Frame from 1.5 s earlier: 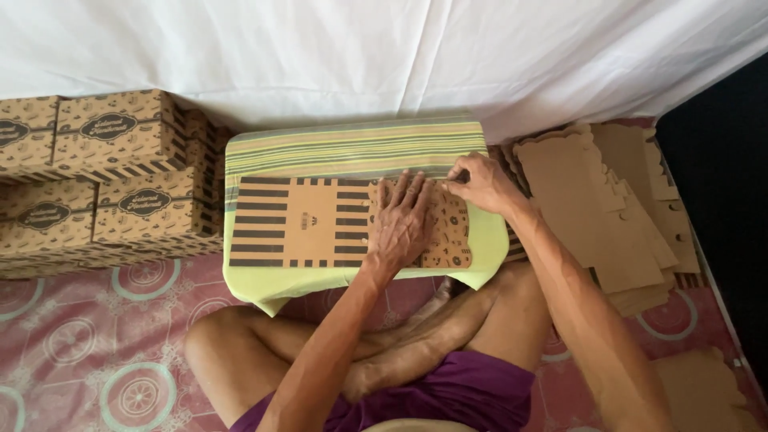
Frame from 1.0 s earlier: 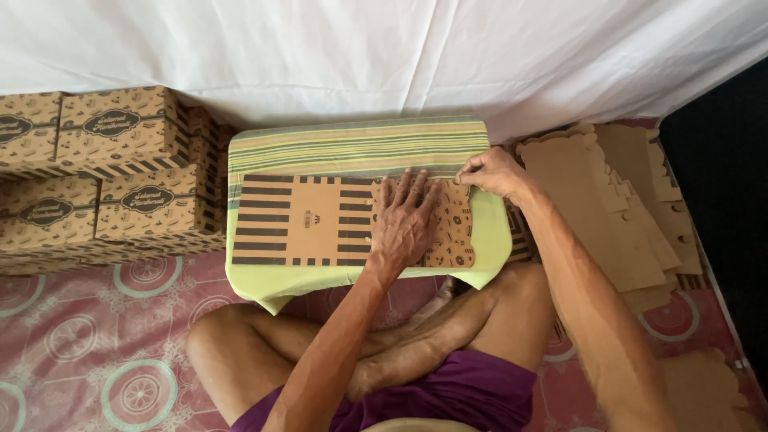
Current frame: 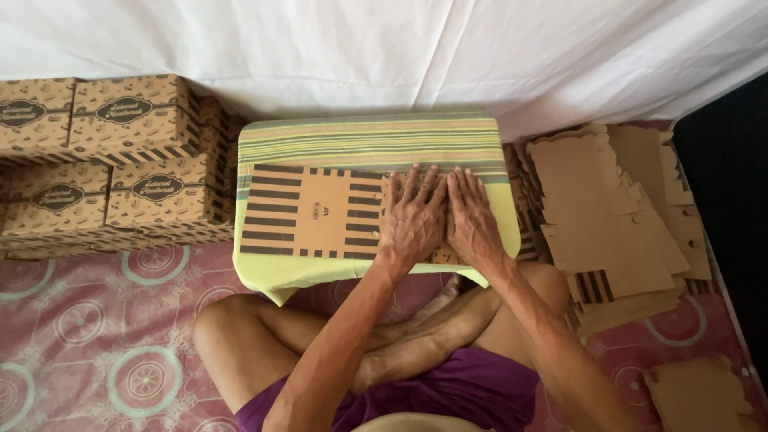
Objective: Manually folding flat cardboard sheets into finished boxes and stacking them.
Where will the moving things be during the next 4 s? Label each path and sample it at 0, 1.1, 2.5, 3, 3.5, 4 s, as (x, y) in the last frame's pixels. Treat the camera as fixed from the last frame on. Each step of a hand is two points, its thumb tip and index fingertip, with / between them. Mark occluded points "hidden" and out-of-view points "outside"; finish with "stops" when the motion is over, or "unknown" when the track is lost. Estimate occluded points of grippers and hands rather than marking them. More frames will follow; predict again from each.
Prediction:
left hand: (443, 205)/(448, 178) (282, 186)/(275, 160) (421, 185)/(423, 166) (420, 180)/(422, 165) (329, 168)/(334, 157) (248, 168)/(247, 172)
right hand: (451, 210)/(448, 174) (427, 214)/(438, 171) (435, 208)/(441, 175) (434, 212)/(440, 177) (430, 214)/(432, 178) (427, 215)/(430, 179)

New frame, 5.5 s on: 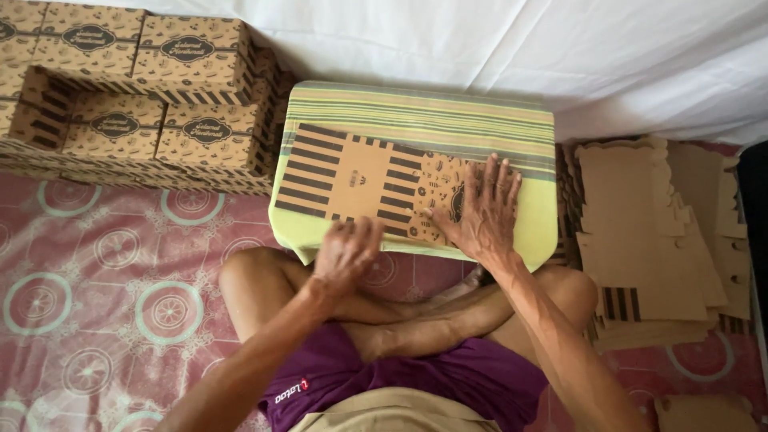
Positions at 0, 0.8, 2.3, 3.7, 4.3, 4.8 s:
left hand: (365, 236)/(370, 233) (310, 210)/(293, 195) (326, 221)/(321, 235) (399, 186)/(392, 148) stops
right hand: (430, 211)/(470, 162) (429, 210)/(471, 162) (427, 209)/(469, 163) (402, 223)/(426, 186) (470, 243)/(469, 209) (510, 248)/(515, 215)

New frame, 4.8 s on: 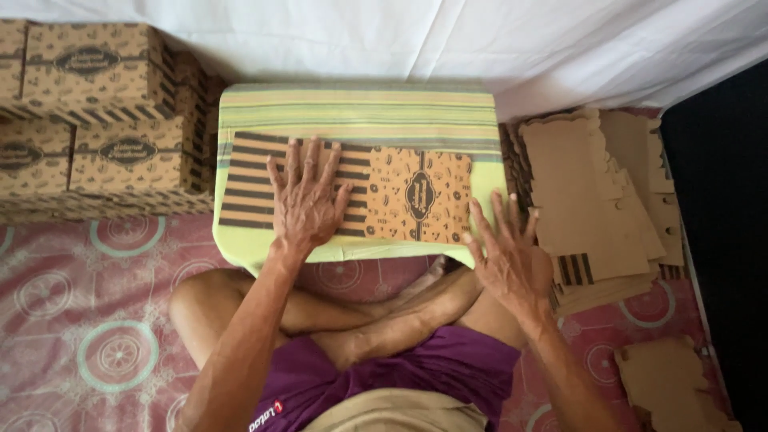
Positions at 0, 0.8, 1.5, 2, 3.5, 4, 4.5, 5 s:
left hand: (350, 186)/(337, 147) (352, 181)/(341, 146) (345, 173)/(330, 138) (379, 195)/(368, 159) (384, 215)/(380, 171) (418, 220)/(414, 178) (312, 216)/(304, 173) (257, 218)/(240, 182)
right hand: (466, 234)/(467, 201) (417, 176)/(427, 146) (447, 159)/(446, 154) (431, 138)/(433, 132) (442, 244)/(455, 202) (409, 257)/(424, 217) (429, 249)/(434, 220) (404, 264)/(427, 211)

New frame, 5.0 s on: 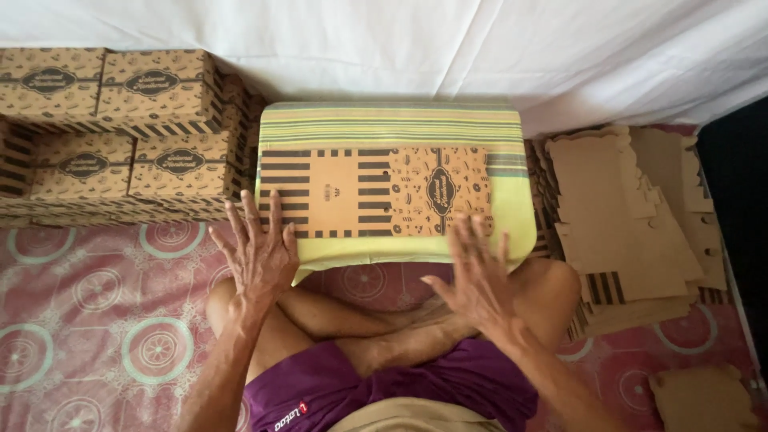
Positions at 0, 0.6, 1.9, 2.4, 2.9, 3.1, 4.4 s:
left hand: (288, 226)/(274, 193) (295, 223)/(277, 190) (329, 192)/(308, 165) (341, 179)/(316, 147) (331, 242)/(314, 206) (342, 261)/(319, 222) (335, 178)/(317, 145)
right hand: (427, 274)/(451, 222) (414, 184)/(418, 145) (399, 174)/(405, 140) (386, 183)/(404, 144) (386, 181)/(403, 145) (386, 181)/(402, 146) (401, 254)/(405, 218)

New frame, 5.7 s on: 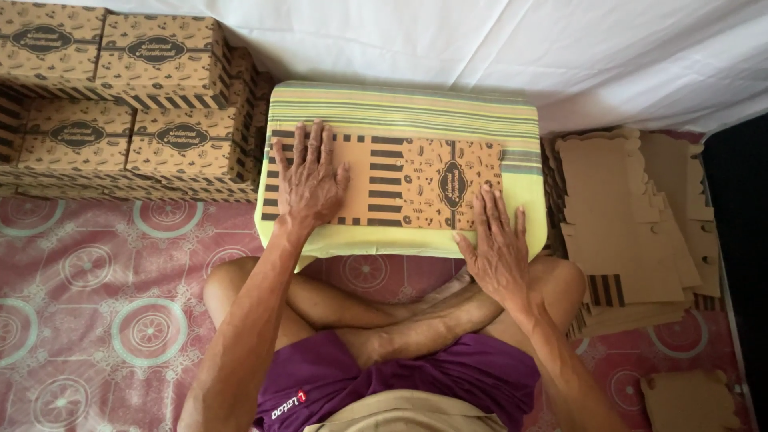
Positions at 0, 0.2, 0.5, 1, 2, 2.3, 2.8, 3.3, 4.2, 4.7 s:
left hand: (345, 166)/(328, 128) (344, 166)/(327, 130) (345, 166)/(326, 130) (351, 168)/(346, 133) (415, 223)/(404, 186) (405, 180)/(402, 146) (317, 157)/(306, 127) (386, 154)/(352, 133) (390, 146)/(381, 150) (333, 144)/(323, 150)
right hand: (457, 234)/(476, 196) (449, 220)/(473, 180) (450, 180)/(474, 144) (422, 188)/(423, 153) (418, 175)/(419, 142) (420, 174)/(419, 143) (417, 176)/(423, 142) (421, 173)/(430, 141) (413, 179)/(429, 145) (414, 180)/(427, 145)

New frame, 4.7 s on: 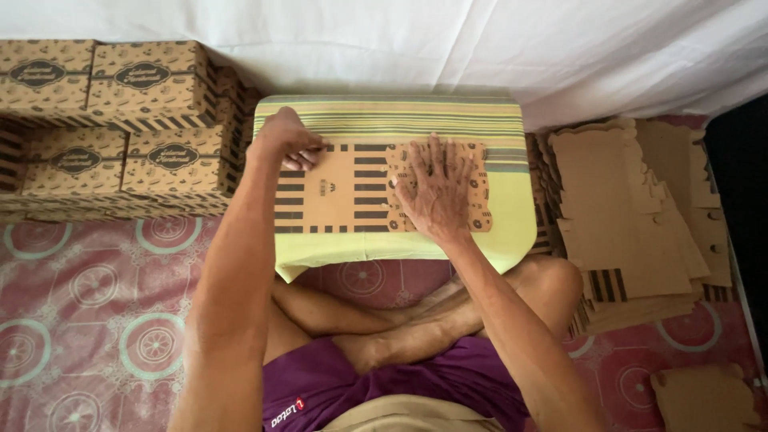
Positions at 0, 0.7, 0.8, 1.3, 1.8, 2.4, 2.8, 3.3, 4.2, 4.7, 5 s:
left hand: (319, 150)/(310, 156) (260, 147)/(250, 157) (258, 147)/(250, 156) (254, 150)/(255, 160) (261, 168)/(252, 183) (260, 236)/(236, 226) (394, 213)/(356, 178) (300, 220)/(264, 183) (229, 305)/(199, 307) (267, 352)/(224, 357) (266, 340)/(229, 352)

